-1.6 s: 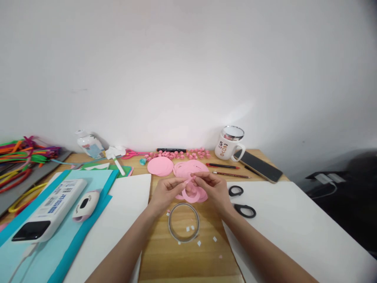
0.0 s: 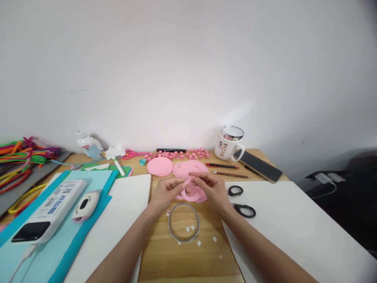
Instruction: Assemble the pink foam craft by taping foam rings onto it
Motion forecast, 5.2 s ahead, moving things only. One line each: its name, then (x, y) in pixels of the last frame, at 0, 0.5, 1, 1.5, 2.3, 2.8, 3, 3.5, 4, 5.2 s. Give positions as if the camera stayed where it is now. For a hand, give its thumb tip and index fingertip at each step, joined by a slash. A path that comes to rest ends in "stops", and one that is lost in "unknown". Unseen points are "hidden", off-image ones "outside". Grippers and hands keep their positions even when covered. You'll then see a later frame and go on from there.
right hand: (195, 180)/(193, 176) (195, 180)/(194, 176) (195, 180)/(194, 177) (194, 182)/(195, 180) (193, 182)/(193, 179) (194, 183)/(194, 180) (193, 182)/(191, 178) (193, 186)/(190, 182) (191, 188)/(194, 186) (185, 192)/(189, 191)

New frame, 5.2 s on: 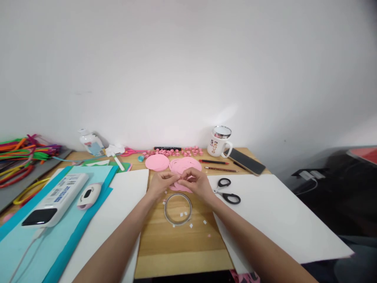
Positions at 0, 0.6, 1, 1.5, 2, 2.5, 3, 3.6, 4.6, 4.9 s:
pink foam spiral strip: (178, 180) (164, 166) (169, 169) (172, 172) (170, 171) (170, 170) (172, 176) (180, 180) (182, 179) (182, 177)
thin white tape roll: (178, 208) (179, 180) (180, 177) (180, 177) (180, 177) (172, 180) (173, 194) stops
left hand: (181, 177)/(180, 179) (162, 163)/(163, 164) (166, 166)/(168, 167) (169, 167)/(170, 168) (167, 166)/(169, 168) (167, 166)/(168, 168) (170, 168)/(171, 170) (180, 175)/(181, 178) (184, 177)/(183, 176) (182, 174)/(181, 174)
right hand: (178, 182)/(182, 181) (183, 192)/(182, 193) (164, 209)/(157, 199) (185, 245)/(179, 238) (160, 223)/(158, 228) (171, 206)/(166, 207) (180, 193)/(180, 193) (188, 175)/(185, 174) (187, 174)/(184, 178) (186, 177)/(188, 170)

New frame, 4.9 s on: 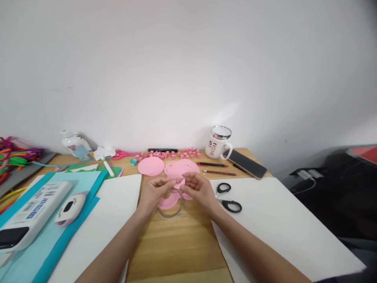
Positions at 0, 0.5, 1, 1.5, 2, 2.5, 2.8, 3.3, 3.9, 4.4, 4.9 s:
left hand: (177, 182)/(177, 182) (184, 190)/(181, 182) (174, 180)/(175, 183) (184, 187)/(182, 187) (183, 186)/(181, 183) (178, 183)/(177, 181) (180, 185)/(179, 183) (181, 184)/(180, 184) (183, 188)/(183, 182) (181, 191)/(185, 181) (185, 188)/(185, 184)
right hand: (182, 187)/(184, 177) (184, 186)/(186, 173) (180, 188)/(183, 187) (179, 192)/(181, 188) (180, 191)/(181, 186) (180, 190)/(181, 183) (180, 191)/(180, 185) (182, 188)/(185, 185) stops

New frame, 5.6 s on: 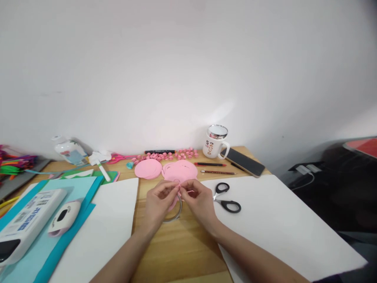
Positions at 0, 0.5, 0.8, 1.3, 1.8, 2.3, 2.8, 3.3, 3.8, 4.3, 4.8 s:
pink foam spiral strip: (178, 190) (179, 189) (178, 189) (179, 189) (178, 189) (178, 189) (174, 189) (165, 195) (160, 192) stops
thin white tape roll: (169, 206) (169, 206) (169, 206) (169, 206) (169, 206) (169, 206) (169, 206) (163, 206) (156, 206) (156, 210) (156, 212)
black-handled scissors: (221, 198) (221, 198) (221, 198) (221, 198) (221, 198) (221, 198) (221, 198) (221, 198) (221, 198) (217, 199) (188, 217)
left hand: (181, 189)/(180, 186) (181, 190)/(181, 186) (179, 194)/(181, 185) (184, 193)/(182, 183) (183, 192)/(183, 185) (183, 192)/(183, 186) (173, 186)/(175, 182) (166, 181)/(168, 176) (156, 175)/(156, 172) (159, 178)/(161, 174) (161, 180)/(163, 176)
right hand: (181, 190)/(181, 189) (182, 190)/(181, 190) (184, 192)/(183, 189) (183, 191)/(184, 187) (183, 193)/(183, 188) (182, 192)/(182, 190) (180, 195)/(178, 192) (174, 215)/(168, 215) (200, 200)/(184, 194) (229, 203)/(212, 198) (183, 234)/(175, 203)

